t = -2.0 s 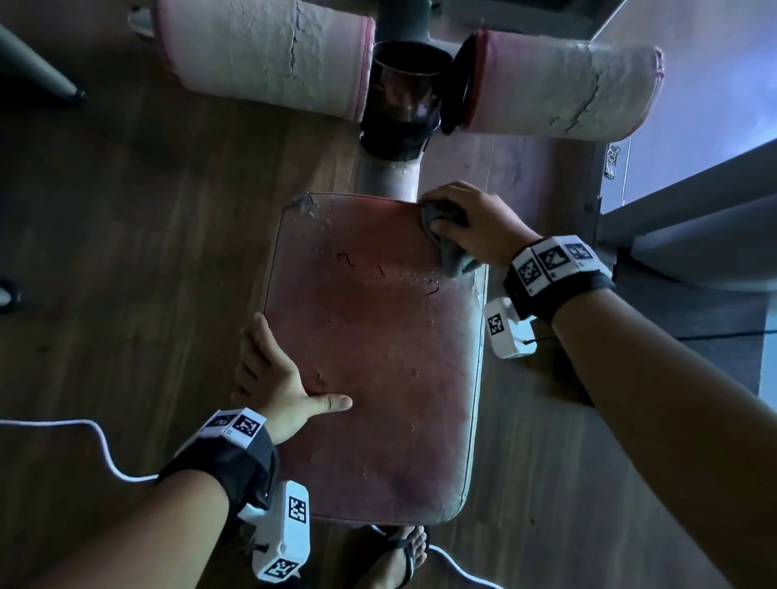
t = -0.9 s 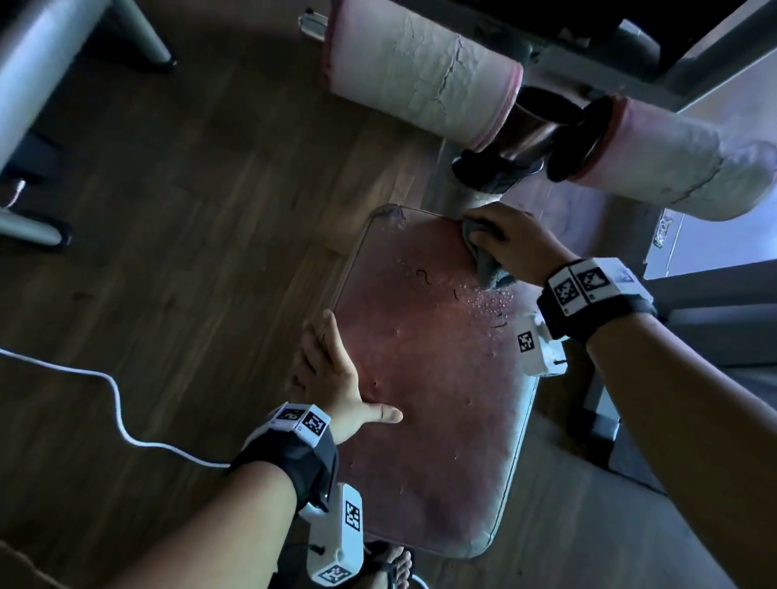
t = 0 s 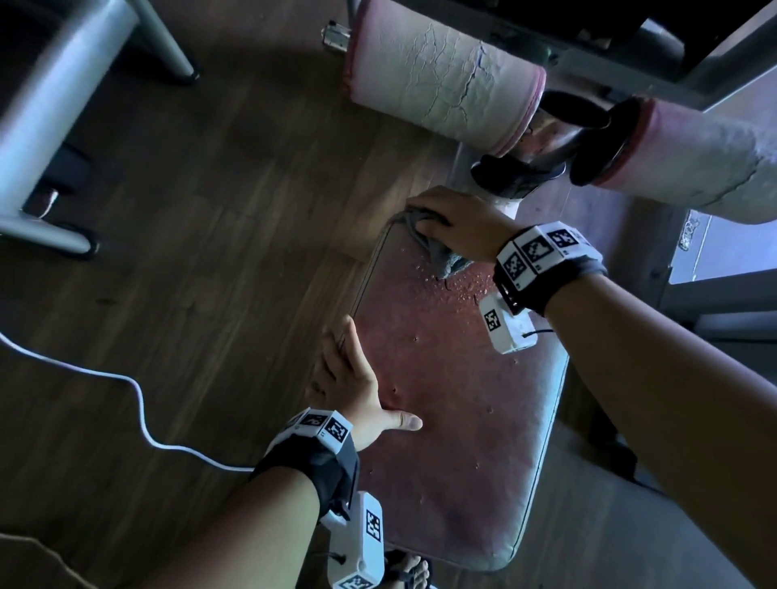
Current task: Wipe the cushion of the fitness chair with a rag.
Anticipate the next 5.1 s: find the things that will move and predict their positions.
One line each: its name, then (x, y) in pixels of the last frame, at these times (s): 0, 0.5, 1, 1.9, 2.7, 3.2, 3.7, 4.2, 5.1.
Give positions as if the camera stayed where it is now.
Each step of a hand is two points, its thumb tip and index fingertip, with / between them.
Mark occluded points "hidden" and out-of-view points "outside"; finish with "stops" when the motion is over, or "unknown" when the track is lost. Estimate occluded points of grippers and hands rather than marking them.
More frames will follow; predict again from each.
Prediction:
gray cloth rag: (435, 243) (423, 240) (419, 321) (504, 379) (492, 368) (497, 354) (490, 308) (467, 334) (459, 305)
right hand: (419, 220)/(410, 201) (410, 238)/(407, 215) (415, 354)/(400, 322) (498, 385)/(519, 350) (481, 385)/(505, 344) (487, 370)/(512, 326) (482, 326)/(503, 282) (457, 355)/(474, 309) (452, 324)/(469, 281)

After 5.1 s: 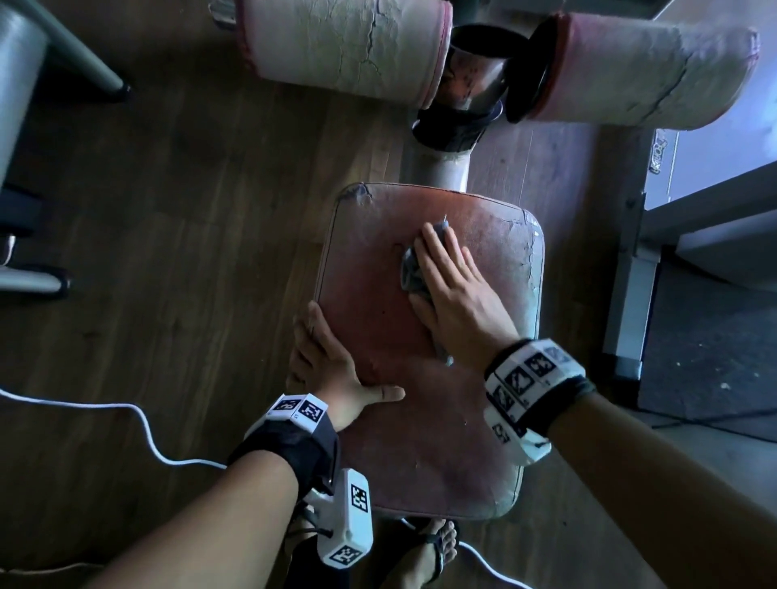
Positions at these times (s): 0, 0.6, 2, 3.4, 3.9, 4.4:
gray cloth rag: (420, 270) (400, 288) (399, 255) (475, 252) (471, 284) (476, 282)
right hand: (416, 289)/(426, 243) (399, 311)/(396, 265) (390, 273)/(395, 224) (488, 222)/(522, 198) (458, 326)/(470, 268) (479, 302)/(492, 250)

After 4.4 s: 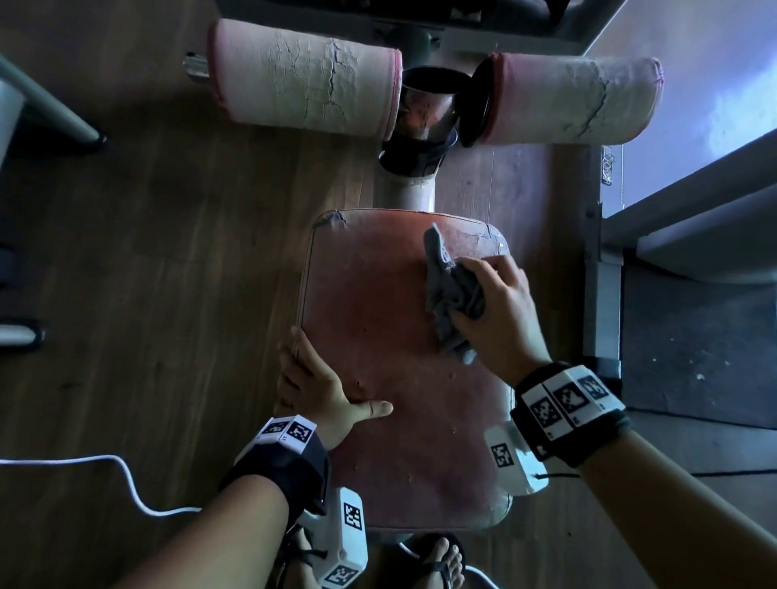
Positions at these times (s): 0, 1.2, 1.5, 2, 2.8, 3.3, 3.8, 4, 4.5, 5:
gray cloth rag: (450, 294) (403, 229) (375, 311) (393, 256) (408, 291) (408, 291) (408, 286) (402, 280) (325, 287) (326, 292)
left hand: (397, 403)/(289, 328) (397, 402)/(284, 328) (395, 405)/(289, 329) (396, 403)/(292, 327) (396, 402)/(288, 330) (361, 366)/(295, 328) (449, 323)/(442, 266) (429, 313)/(431, 257) (338, 291)/(307, 251) (336, 292)/(305, 253)
right hand: (454, 312)/(461, 262) (381, 265)/(370, 237) (385, 343)/(361, 321) (374, 290)/(362, 253) (452, 380)/(520, 368) stops

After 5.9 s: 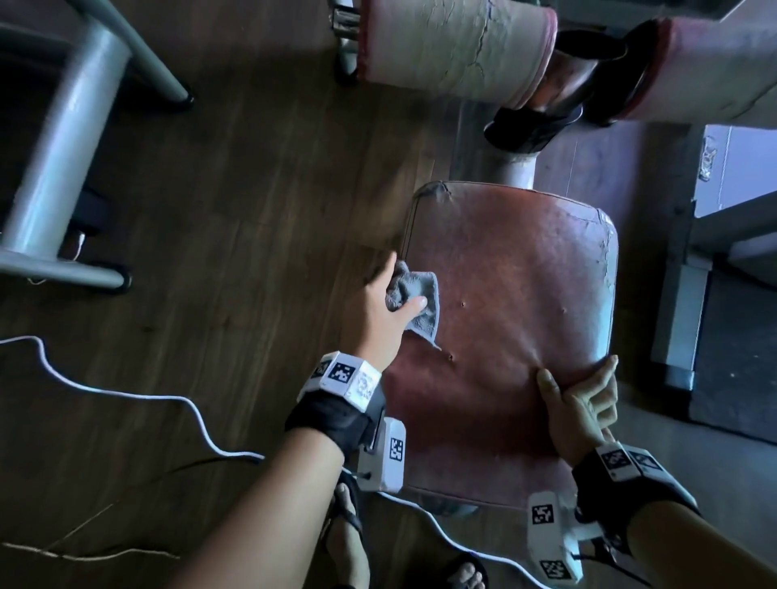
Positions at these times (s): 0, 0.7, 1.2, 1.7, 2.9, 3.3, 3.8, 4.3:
gray cloth rag: (413, 300) (406, 342) (401, 355) (388, 403) (426, 483) (464, 485) (483, 494) (480, 492)
left hand: (426, 303)/(393, 261) (415, 346)/(384, 301) (410, 365)/(376, 318) (403, 416)/(367, 371) (434, 497)/(373, 484) (474, 496)/(405, 490) (495, 501)/(425, 494) (494, 498)/(428, 493)
right hand: (541, 369)/(615, 359) (542, 367)/(616, 358) (540, 365)/(614, 358) (571, 445)/(609, 406) (631, 570)/(606, 455) (578, 472)/(602, 448) (582, 482)/(608, 438) (578, 477)/(605, 437)

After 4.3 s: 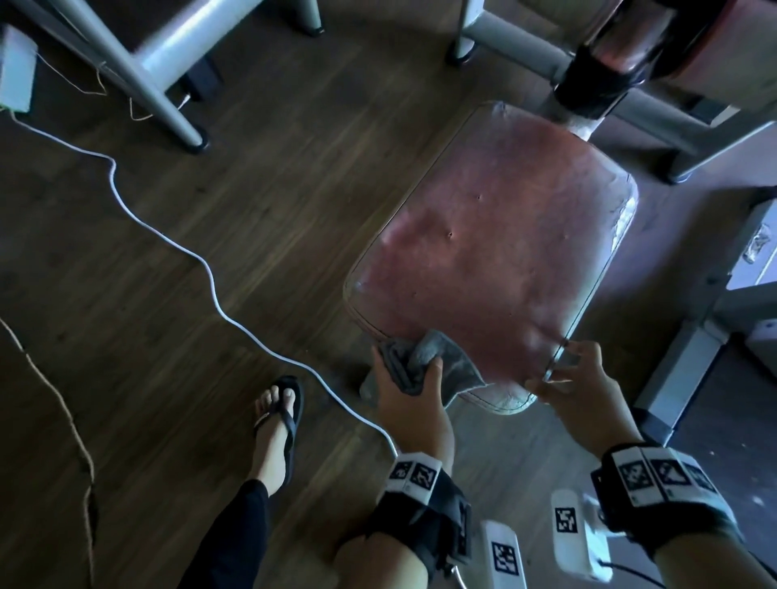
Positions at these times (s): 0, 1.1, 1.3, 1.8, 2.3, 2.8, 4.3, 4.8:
gray cloth rag: (427, 366) (397, 338) (408, 349) (438, 268) (465, 291) (453, 253) (446, 384) (461, 388)
left hand: (439, 357)/(382, 342) (397, 330)/(349, 323) (411, 339)/(371, 327) (445, 275)/(433, 207) (453, 318)/(473, 236) (371, 272)/(384, 241) (356, 290)/(385, 245) (348, 293)/(379, 250)
right hand: (521, 382)/(560, 355) (521, 382)/(563, 356) (523, 382)/(562, 351) (522, 389)/(545, 363) (497, 408)/(538, 387) (445, 259)/(477, 237) (470, 400)/(494, 417) (473, 393)/(505, 417)

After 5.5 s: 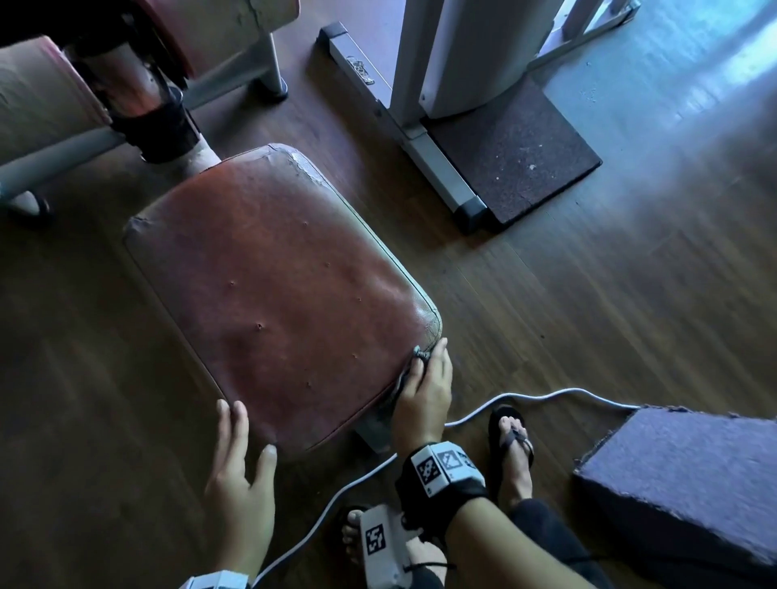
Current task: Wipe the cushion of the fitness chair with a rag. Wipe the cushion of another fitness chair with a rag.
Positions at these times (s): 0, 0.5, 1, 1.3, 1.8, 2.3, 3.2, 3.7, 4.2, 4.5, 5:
gray cloth rag: (414, 368) (412, 371) (386, 226) (354, 293) (350, 310) hidden hidden hidden hidden hidden hidden
left hand: (271, 450)/(245, 404) (292, 436)/(241, 404) (292, 431)/(240, 404) (288, 433)/(241, 406) (294, 439)/(244, 407) unknown
right hand: (420, 361)/(445, 339) (418, 363)/(438, 343) (385, 209)/(384, 185) (344, 332)/(317, 289) (363, 334)/(332, 300) unknown

